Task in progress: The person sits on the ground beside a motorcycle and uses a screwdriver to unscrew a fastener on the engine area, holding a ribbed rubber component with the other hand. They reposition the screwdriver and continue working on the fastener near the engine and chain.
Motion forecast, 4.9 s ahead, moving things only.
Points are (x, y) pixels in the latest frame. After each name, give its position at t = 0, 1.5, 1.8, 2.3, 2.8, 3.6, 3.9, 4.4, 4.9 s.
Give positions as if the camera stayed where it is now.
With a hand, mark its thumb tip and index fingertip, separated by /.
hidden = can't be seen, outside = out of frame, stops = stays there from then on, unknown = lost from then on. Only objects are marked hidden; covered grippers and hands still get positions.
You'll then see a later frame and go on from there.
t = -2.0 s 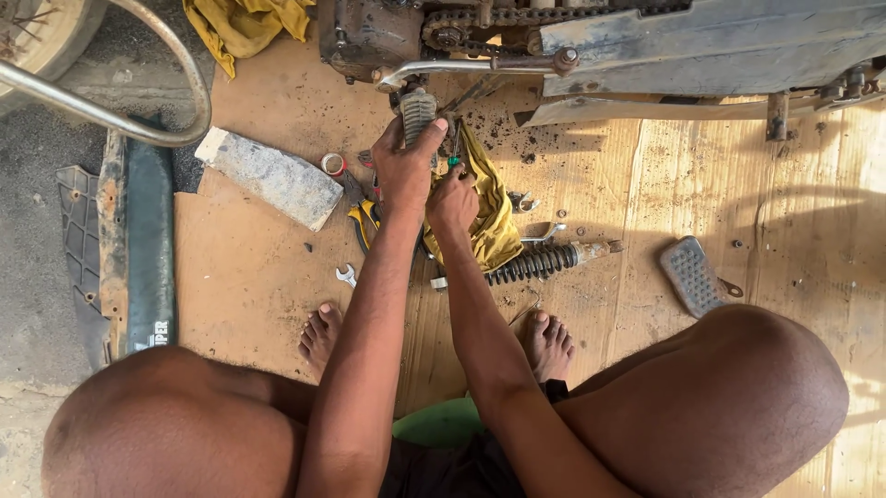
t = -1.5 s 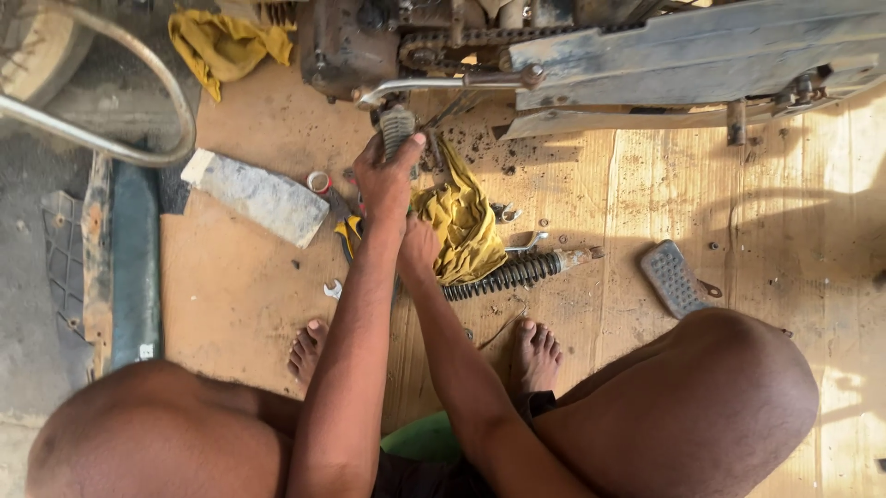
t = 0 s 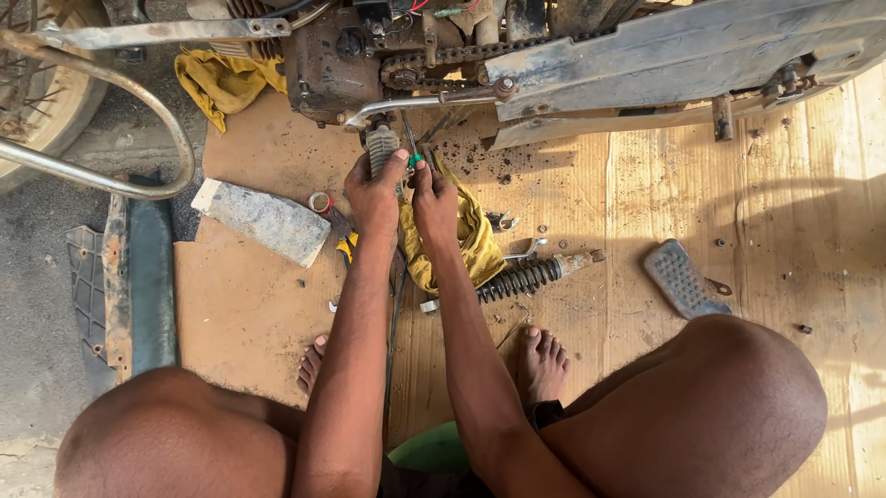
green-handled screwdriver: (415, 159) (409, 157) (410, 161) (409, 162) hidden hidden (406, 147) (416, 141) (425, 140)
right hand: (424, 163)/(409, 179) (417, 131)/(408, 157) (419, 132)/(407, 159) (419, 133)/(398, 155) (416, 157)/(389, 156) (412, 149)/(393, 157) (409, 133)/(399, 169) (420, 149)/(410, 179) (429, 139)/(407, 162)

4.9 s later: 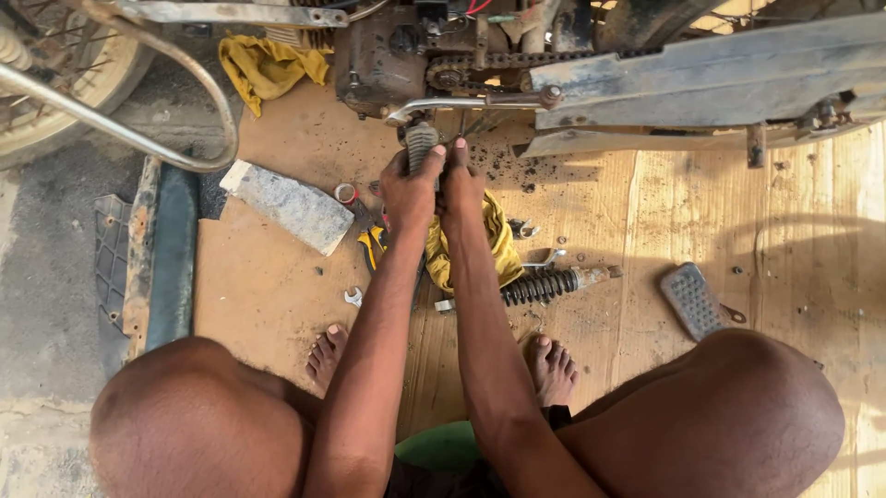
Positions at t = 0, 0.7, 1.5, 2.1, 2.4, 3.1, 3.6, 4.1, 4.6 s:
green-handled screwdriver: (460, 141) (456, 145) (453, 149) (472, 173) (458, 159) (456, 146) (480, 186) (493, 195) (492, 173)
left hand: (437, 149)/(433, 147) (443, 149)/(435, 145) (441, 157)/(437, 150) (449, 161)/(445, 155) (448, 161)/(443, 153) (456, 162)/(449, 155) (452, 161)/(445, 153) stops
right hand: (464, 141)/(440, 162) (460, 139)/(437, 166) (456, 152)/(448, 171) (472, 181)/(455, 203) (453, 161)/(444, 177) (466, 154)/(448, 171) (486, 190)/(465, 208) (493, 201)/(508, 202) (486, 186)/(490, 172)

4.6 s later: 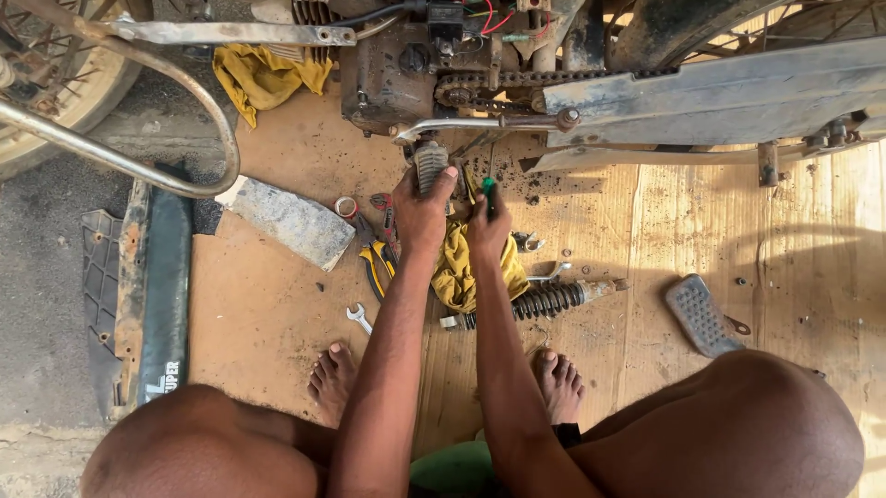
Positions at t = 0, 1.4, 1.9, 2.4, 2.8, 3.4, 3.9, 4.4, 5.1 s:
green-handled screwdriver: (489, 183) (482, 194) (482, 206) (468, 209) (456, 211) (482, 170) (482, 168) (497, 155) (432, 138)
left hand: (451, 169)/(445, 161) (448, 167)/(438, 153) (441, 170)/(433, 155) (437, 169)/(430, 160) (440, 169)/(435, 163) (440, 168)/(433, 159) (441, 167)/(433, 158) (445, 168)/(445, 164) (409, 151)/(443, 172)
right hand: (483, 195)/(486, 181) (475, 202)/(459, 198) (472, 204)/(447, 194) (492, 213)/(460, 233) (482, 214)/(440, 235) (502, 170)/(468, 189) (495, 171)/(466, 188) (486, 154)/(490, 161) (436, 140)/(426, 161)

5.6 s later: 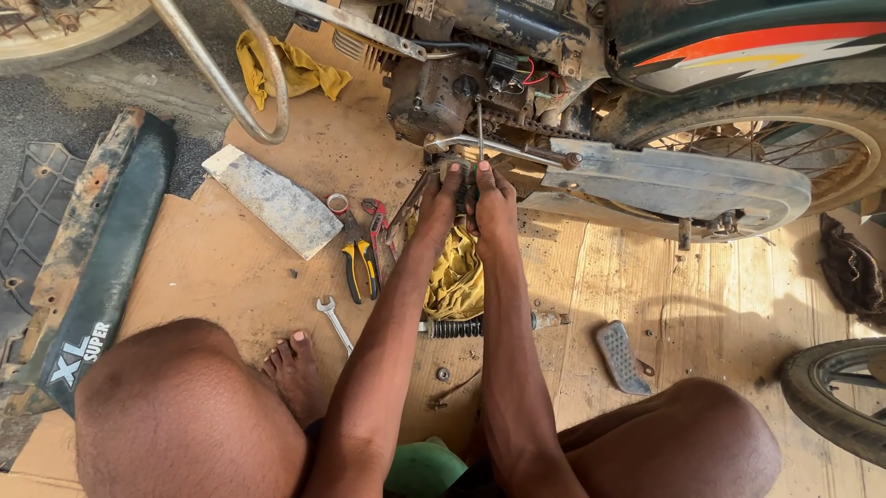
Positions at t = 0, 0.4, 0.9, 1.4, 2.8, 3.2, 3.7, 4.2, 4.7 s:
green-handled screwdriver: (482, 159) (484, 160) (483, 155) (474, 151) (454, 166) (463, 160) (464, 158) (467, 156) (487, 194)
left hand: (453, 165)/(468, 181) (455, 167)/(468, 176) (460, 169)/(471, 187) (452, 200)/(445, 207) (442, 202)/(431, 194) (462, 185)/(442, 199) (456, 172)/(448, 200) (453, 173)/(452, 209) (495, 230)/(480, 224)
right hand: (485, 163)/(470, 180) (485, 165)/(470, 182) (486, 157)/(469, 179) (471, 151)/(471, 168) (451, 151)/(455, 176) (473, 149)/(445, 153) (472, 156)/(451, 161) (468, 159)/(459, 166) (494, 189)/(483, 193)

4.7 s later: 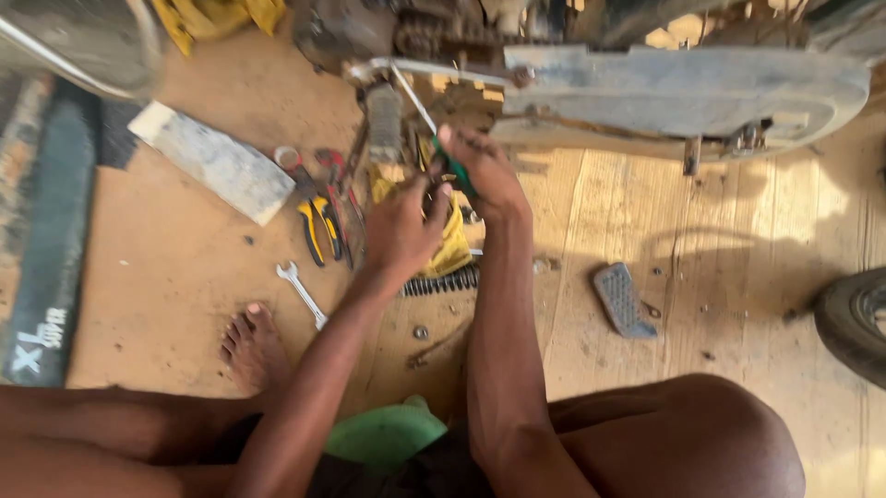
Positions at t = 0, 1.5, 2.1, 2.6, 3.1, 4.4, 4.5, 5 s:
green-handled screwdriver: (439, 140) (427, 164) (443, 141) (437, 143) (424, 140) hidden hidden (414, 163)
left hand: (447, 185)/(434, 177) (425, 171)/(398, 147) (423, 190)/(418, 148) (415, 191)/(406, 147) (413, 188)/(405, 148) (410, 180)/(397, 182) (404, 187)/(391, 170) (383, 191)/(363, 152)
right hand: (444, 133)/(437, 138) (437, 135)/(425, 145) (447, 110)/(421, 126) (448, 125)/(431, 153) (437, 132)/(415, 144) (436, 163)/(431, 180) (436, 159)/(431, 176) (430, 148)/(403, 171)

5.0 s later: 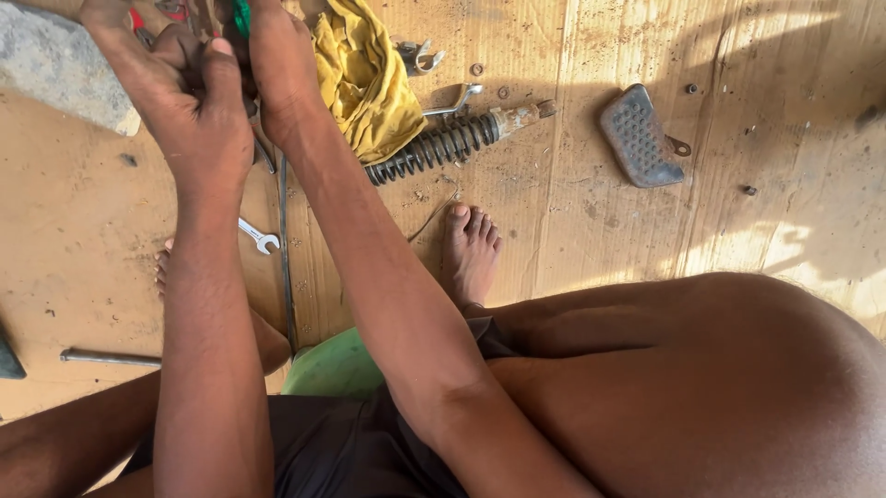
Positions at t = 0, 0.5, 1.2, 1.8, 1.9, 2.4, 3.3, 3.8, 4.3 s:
green-handled screwdriver: (241, 14) outside outside outside outside (208, 14) (219, 10) (234, 70) (236, 60)
left hand: (214, 74)/(126, 17) (220, 72)/(151, 19) (213, 73)/(146, 15) (195, 39)/(186, 44) (192, 28)/(193, 35) (180, 50)/(232, 70) (202, 77)/(247, 87) (199, 73)/(249, 94) (220, 73)/(260, 95)
right hand: outside/(232, 33) outside/(214, 19) outside/(209, 27) outside/(186, 13) outside/(189, 16) (203, 8)/(181, 7) (211, 27)/(217, 26) (233, 42)/(228, 14) (230, 36)/(235, 6)

